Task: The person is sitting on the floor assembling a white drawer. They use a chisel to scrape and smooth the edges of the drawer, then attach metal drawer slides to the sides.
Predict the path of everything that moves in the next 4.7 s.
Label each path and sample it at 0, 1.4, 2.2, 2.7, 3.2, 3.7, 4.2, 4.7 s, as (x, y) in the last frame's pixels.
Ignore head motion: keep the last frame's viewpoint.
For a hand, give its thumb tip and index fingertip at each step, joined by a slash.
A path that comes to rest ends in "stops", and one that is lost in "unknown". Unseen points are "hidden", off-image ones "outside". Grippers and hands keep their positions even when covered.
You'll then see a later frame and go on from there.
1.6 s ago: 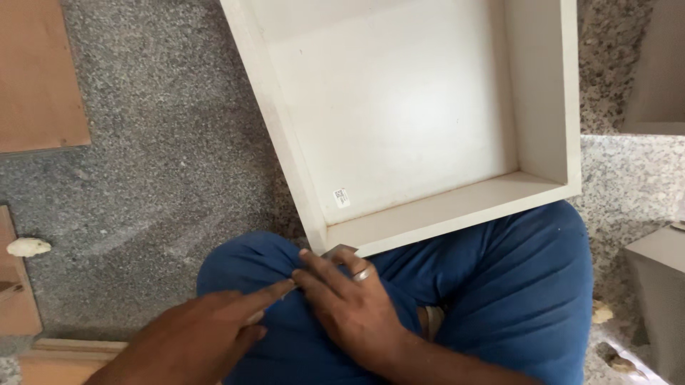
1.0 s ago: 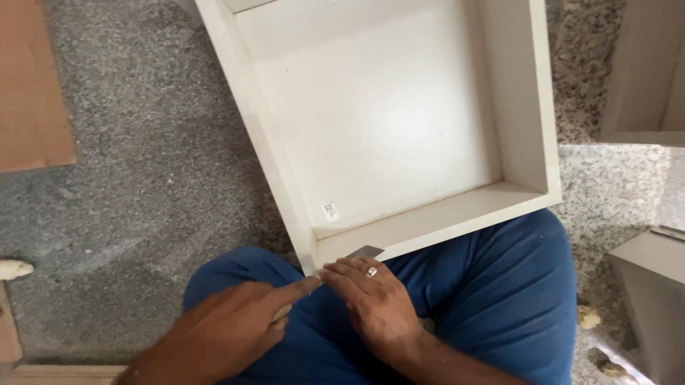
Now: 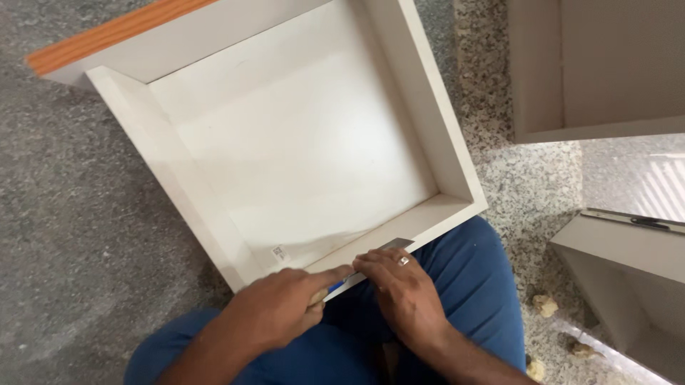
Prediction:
white drawer with wood-grain front: (291, 137) (291, 137) (283, 133) (278, 128) (276, 129) (270, 145) stops
chisel with blue-collared wooden handle: (351, 279) (398, 237) (406, 231) (406, 226) (412, 229) (332, 243) (304, 249) (214, 306)
left hand: (322, 308)/(353, 261) (369, 265)/(396, 228) (377, 261)/(405, 225) (381, 253)/(406, 224) (392, 255)/(413, 222) (332, 290)/(322, 235) (311, 287)/(296, 237) (236, 345)/(200, 295)
right hand: (377, 279)/(361, 263) (418, 234)/(408, 224) (496, 203)/(475, 189) (495, 199)/(471, 185) (491, 196)/(470, 183) (481, 199)/(448, 188) (485, 118)/(513, 63) (354, 278)/(349, 250)

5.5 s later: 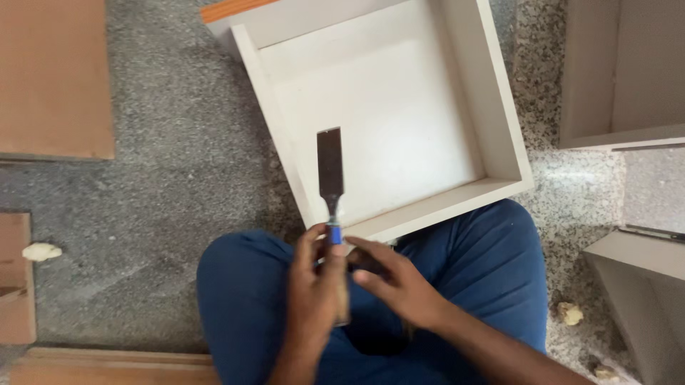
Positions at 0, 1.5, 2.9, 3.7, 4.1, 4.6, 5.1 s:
white drawer with wood-grain front: (372, 109) (372, 109) (372, 109) (388, 105) (392, 104) (392, 106) (356, 91)
chisel with blue-collared wooden handle: (333, 217) (531, 197) (412, 214) (431, 168) (461, 190) (557, 116) (472, 120)
left hand: (340, 243)/(331, 223) (483, 207)/(517, 214) (374, 234)/(393, 245) (353, 246)/(347, 236) (344, 236)/(342, 234) (323, 202)/(291, 180) (255, 153)/(235, 152)
right hand: (355, 277)/(347, 239) (568, 185)/(560, 190) (431, 201)/(434, 201) (459, 172)/(454, 174) (499, 211)/(479, 201) (523, 155)/(556, 146) (461, 161)/(480, 148)

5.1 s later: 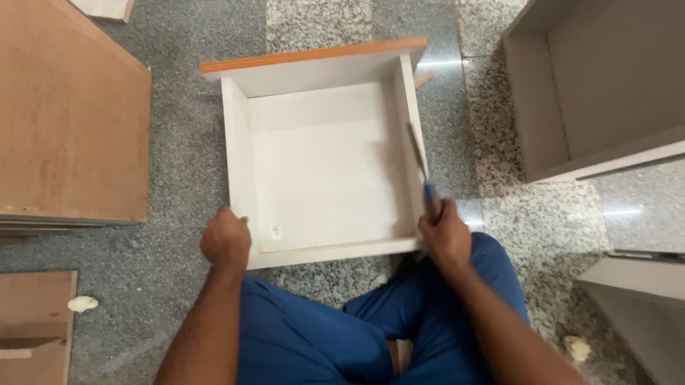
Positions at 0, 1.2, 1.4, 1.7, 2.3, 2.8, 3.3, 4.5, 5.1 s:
white drawer with wood-grain front: (324, 166) (298, 167) (296, 166) (292, 160) (284, 165) (282, 84) (307, 121) (201, 212) (233, 202)
chisel with blue-collared wooden handle: (427, 182) (437, 195) (436, 197) (449, 169) (452, 179) (463, 133) (527, 276) (172, 347) (329, 142)
left hand: (246, 220)/(231, 221) (403, 95)/(388, 74) (405, 98)/(386, 71) (397, 157)/(371, 135) (390, 190)/(368, 160) (358, 112)/(344, 74) (298, 185)/(307, 117) outside/(265, 362) (271, 317)/(289, 291)
right hand: (423, 217)/(440, 205) (424, 224)/(432, 221) (423, 227)/(431, 224) (442, 190)/(434, 194) (453, 191)/(445, 188) (433, 202)/(434, 157) (441, 339)/(453, 307) outside/(279, 346) (322, 236)/(318, 161)

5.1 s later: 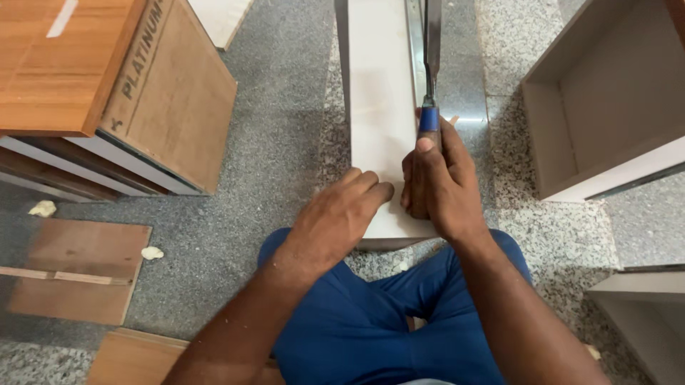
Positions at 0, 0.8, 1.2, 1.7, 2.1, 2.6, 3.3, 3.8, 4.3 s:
chisel with blue-collared wooden handle: (430, 98) (435, 93) (434, 97) (433, 99) (435, 102) (442, 101) (443, 98) (446, 94) (439, 98)
strip of masking tape: hidden hidden (386, 203) (347, 200) (304, 222) hidden hidden hidden hidden
strip of masking tape: (371, 111) (371, 111) (371, 111) (371, 111) (371, 111) hidden hidden (350, 123) (320, 176)
left hand: (375, 205)/(385, 195) (389, 189)/(387, 183) (370, 203)/(386, 189) (328, 196)/(337, 194) (296, 216)/(306, 213) (389, 108)/(394, 93) (379, 106)/(384, 95) (340, 135)/(352, 132) (324, 169)/(329, 171)
right hand: (423, 139)/(415, 118) (427, 136)/(423, 109) (428, 141)/(426, 113) (425, 140)/(422, 113) (426, 143)/(425, 117) (432, 137)/(429, 114) stops

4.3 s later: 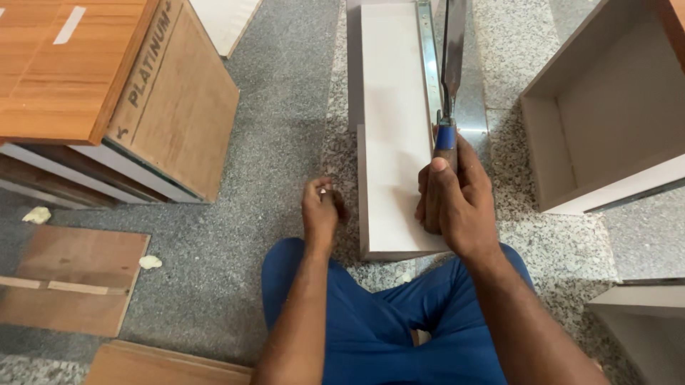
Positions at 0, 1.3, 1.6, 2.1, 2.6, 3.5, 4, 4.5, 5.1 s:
white drawer with wood-grain front: (396, 128) (385, 141) stops
chisel with blue-collared wooden handle: (447, 118) (298, 259) (318, 331) (349, 358) (352, 352) (352, 362) (351, 361) (349, 356) (348, 348)
left hand: (327, 182)/(332, 183) (318, 305)/(295, 265) (324, 381)/(304, 330) outside/(345, 371) outside/(353, 363) outside/(352, 368) outside/(351, 372) outside/(349, 367) (351, 369)/(347, 348)
right hand: (439, 159)/(437, 129) (358, 273)/(366, 212) (369, 306)/(359, 247) (371, 326)/(357, 279) (376, 316)/(360, 277) (377, 314)/(359, 282) (378, 310)/(358, 280) (378, 306)/(358, 278) (383, 307)/(359, 270)

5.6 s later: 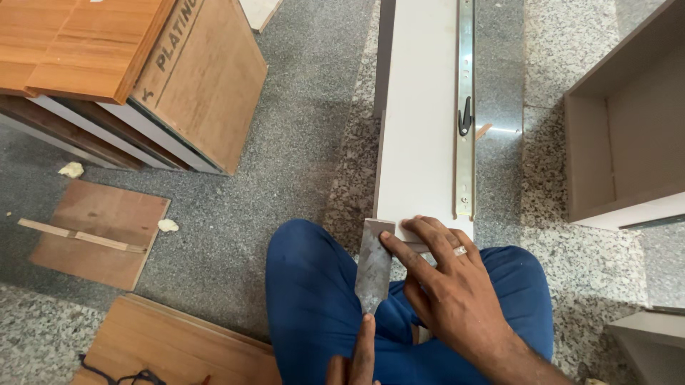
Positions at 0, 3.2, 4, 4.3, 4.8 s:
chisel with blue-collared wooden handle: (368, 312) (368, 225) (368, 221) (371, 176) (380, 86)
left hand: (377, 367)/(364, 323) (373, 280)/(369, 226) (373, 273)/(366, 219) (378, 224)/(368, 176) (387, 123)/(376, 86)
right hand: (410, 281)/(387, 236) outside (439, 182)/(475, 139) (435, 181)/(473, 140) (434, 181)/(471, 139)

